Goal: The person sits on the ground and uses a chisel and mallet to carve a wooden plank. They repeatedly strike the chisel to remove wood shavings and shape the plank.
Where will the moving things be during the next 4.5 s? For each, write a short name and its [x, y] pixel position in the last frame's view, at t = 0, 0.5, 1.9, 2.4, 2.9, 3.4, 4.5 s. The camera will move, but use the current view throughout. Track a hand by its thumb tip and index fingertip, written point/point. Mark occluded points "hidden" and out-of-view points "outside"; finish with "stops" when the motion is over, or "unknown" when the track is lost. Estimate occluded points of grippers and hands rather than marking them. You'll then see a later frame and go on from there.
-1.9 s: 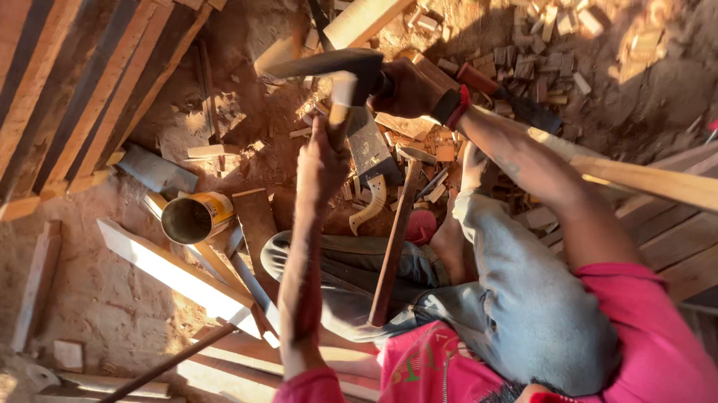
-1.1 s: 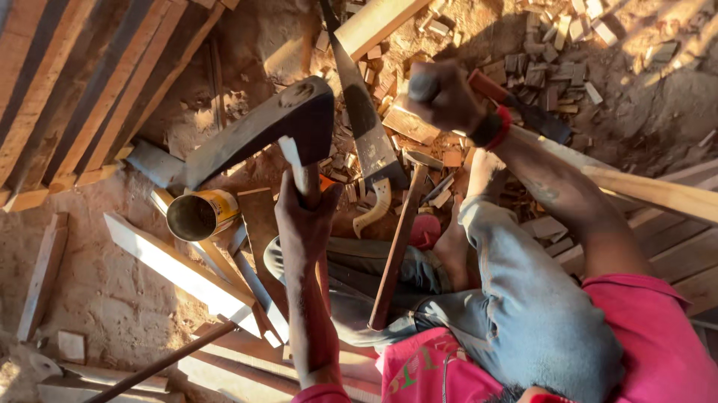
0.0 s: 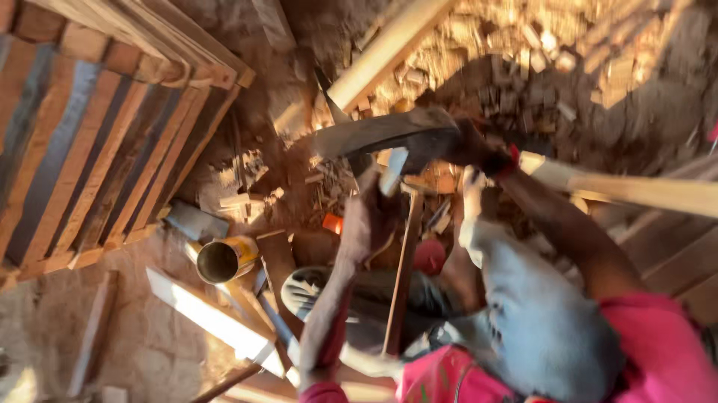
adze with wooden handle: [389, 168] [335, 197] [242, 248] [256, 237] [258, 212] [354, 200] [307, 228]
chisel: [466, 156] [501, 162] [411, 89] [520, 65] stops
wooden plank with tenon ends: hidden hidden hidden outside outside outside [695, 235]
left hand: [393, 194]/[384, 167] [364, 207]/[349, 186] [277, 211]/[275, 224] [293, 198]/[290, 204] [286, 180]/[278, 181] [338, 230]/[334, 230] [356, 189]/[334, 182]
right hand: [426, 153]/[428, 140] [493, 172]/[494, 166] [407, 85]/[414, 77] [485, 193]/[486, 182] [638, 259]/[653, 254] [556, 281]/[549, 261] outside

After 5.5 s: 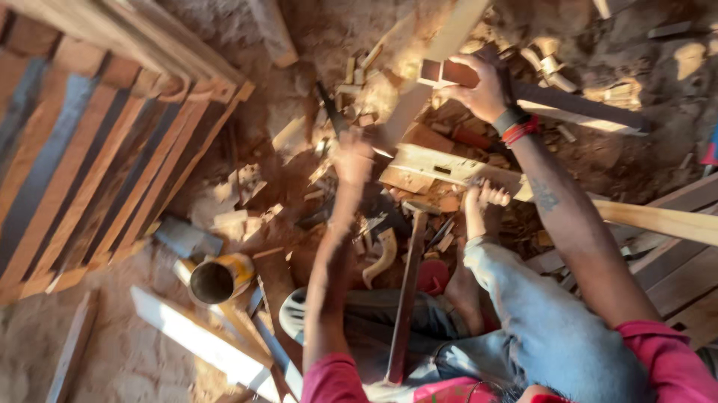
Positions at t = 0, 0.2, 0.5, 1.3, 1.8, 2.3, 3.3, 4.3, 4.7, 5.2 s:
hand saw: [361, 185] [361, 185] [361, 185] [376, 195] [407, 169] [420, 133] [399, 213] [427, 98] [397, 237] [413, 176]
wooden plank with tenon ends: [533, 98] [529, 110] [528, 103] [541, 135] stops
long pale wooden beam: [438, 62] [457, 76] stops
left hand: [371, 136]/[369, 124] [414, 174]/[414, 147] [363, 210]/[350, 193] [385, 241]/[370, 214] [405, 226]/[392, 193] [420, 185]/[401, 155] [398, 284]/[385, 251] [421, 160]/[415, 126] [398, 314]/[383, 283] [410, 243]/[401, 209]
right hand: [432, 87]/[443, 51] [430, 97]/[434, 70] [434, 93]/[433, 65] [435, 111]/[438, 77] [430, 109]/[428, 82] [432, 103]/[424, 87] [427, 106]/[437, 81] [429, 104]/[433, 77] [423, 106]/[432, 81] [429, 101]/[433, 87]

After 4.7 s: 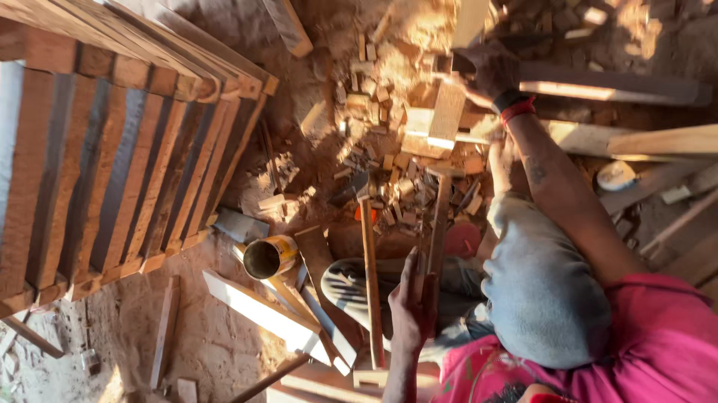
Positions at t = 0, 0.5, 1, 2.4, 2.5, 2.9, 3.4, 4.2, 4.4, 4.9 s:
hand saw: [424, 201] [432, 139] [442, 46] [442, 49] [432, 124] [435, 94] [426, 183] [435, 102] [440, 74] [444, 55]
left hand: [431, 275]/[413, 246] [436, 205]/[422, 171] [444, 106]/[430, 75] [441, 109]/[431, 75] [439, 174]/[423, 137] [435, 146]/[423, 115] [429, 257]/[414, 229] [434, 152]/[428, 121] [446, 136]/[431, 104] [437, 105]/[439, 85]
right hand: [439, 67]/[445, 40] [444, 61]/[447, 46] [443, 60]/[444, 44] [441, 53]/[442, 44] [436, 60]/[446, 48] [437, 60]/[441, 56] [434, 64]/[450, 54] [436, 66]/[446, 54] [438, 66]/[448, 50] [440, 60]/[448, 57]

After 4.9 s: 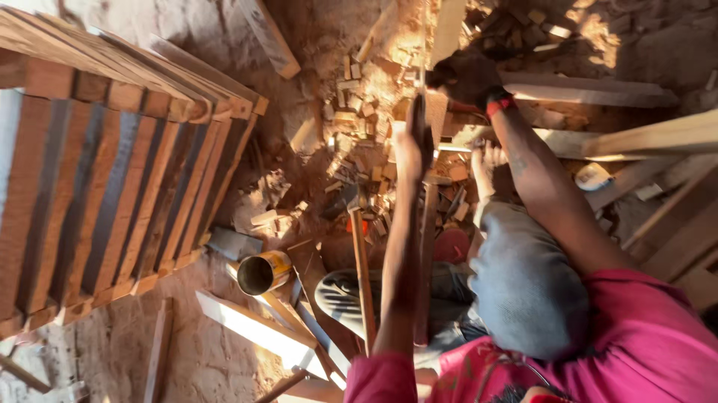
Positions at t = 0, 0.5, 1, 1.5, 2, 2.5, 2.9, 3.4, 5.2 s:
hand saw: [423, 73] [415, 166] [415, 187] [415, 178] [420, 113] [425, 65] [419, 157] [416, 171] [364, 184]
wooden plank with tenon ends: [550, 88] [547, 89] [545, 86] [545, 88] [546, 84] [547, 85] [547, 86] [545, 84] [508, 15]
left hand: [419, 120]/[421, 101] [421, 221]/[410, 192] [421, 265]/[405, 236] [423, 239]/[407, 210] [425, 168]/[413, 136] [427, 132]/[414, 96] [419, 216]/[417, 186] [423, 233]/[409, 207] [400, 256]/[378, 239]
right hand: [420, 77]/[428, 75] [425, 80]/[434, 73] [416, 82]/[432, 70] [415, 84]/[431, 66] [418, 80]/[432, 57] [419, 72]/[430, 60] [419, 77]/[436, 59] [418, 78]/[431, 56] outside

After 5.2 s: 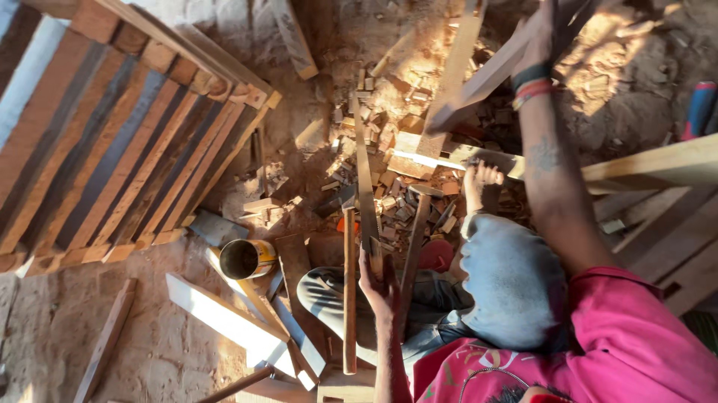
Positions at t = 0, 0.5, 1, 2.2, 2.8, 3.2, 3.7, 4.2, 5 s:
hand saw: [365, 185] [381, 172] [412, 178] [432, 113] [436, 97] [419, 185] [413, 200] [422, 135] [413, 198]
wooden plank with tenon ends: [510, 62] [531, 117] [528, 120] [531, 122] stops
left hand: [388, 258]/[370, 239] [395, 256]/[378, 233] [416, 230]/[403, 203] [432, 158]/[421, 133] [431, 149]/[422, 118] [416, 244]/[408, 215] [411, 259]/[404, 231] [420, 173]/[422, 144] [410, 261]/[412, 235]
right hand: outside [499, 114]/[496, 81] [429, 104]/[431, 69] [435, 97]/[431, 81] [436, 100]/[433, 83] [431, 104]/[442, 82] [432, 108]/[446, 84] [434, 102]/[442, 82] [435, 105]/[440, 83]

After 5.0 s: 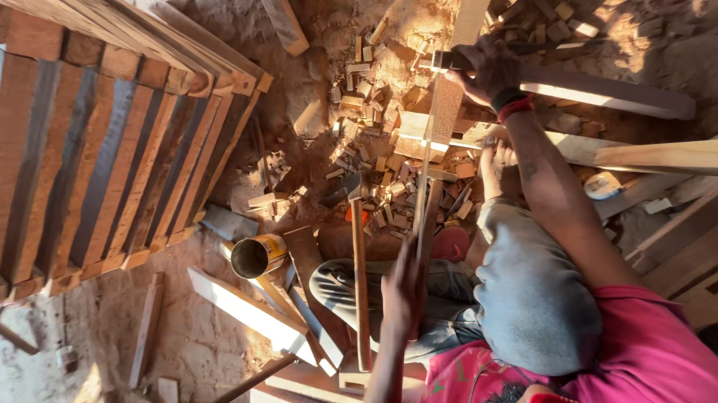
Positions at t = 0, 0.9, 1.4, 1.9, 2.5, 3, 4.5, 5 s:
hand saw: [423, 185] [406, 175] [417, 167] [435, 131] [428, 208] [446, 60] [444, 167] [455, 33]
wooden plank with tenon ends: [561, 85] [555, 95] [566, 90] [564, 91] [562, 91] [566, 88] [580, 84] [592, 88]
left hand: [422, 253]/[423, 226] [412, 247]/[393, 217] [421, 234]/[406, 207] [434, 198]/[422, 169] [433, 283]/[432, 263] [443, 132]/[434, 97] [450, 239]/[443, 208] [458, 115]/[451, 70]
right hand: [446, 68]/[451, 40] [467, 73]/[468, 40] [444, 90]/[477, 49] [440, 88]/[477, 66] [444, 88]/[486, 75] [442, 82]/[471, 65] [466, 59]/[483, 48] [454, 62]/[483, 51]

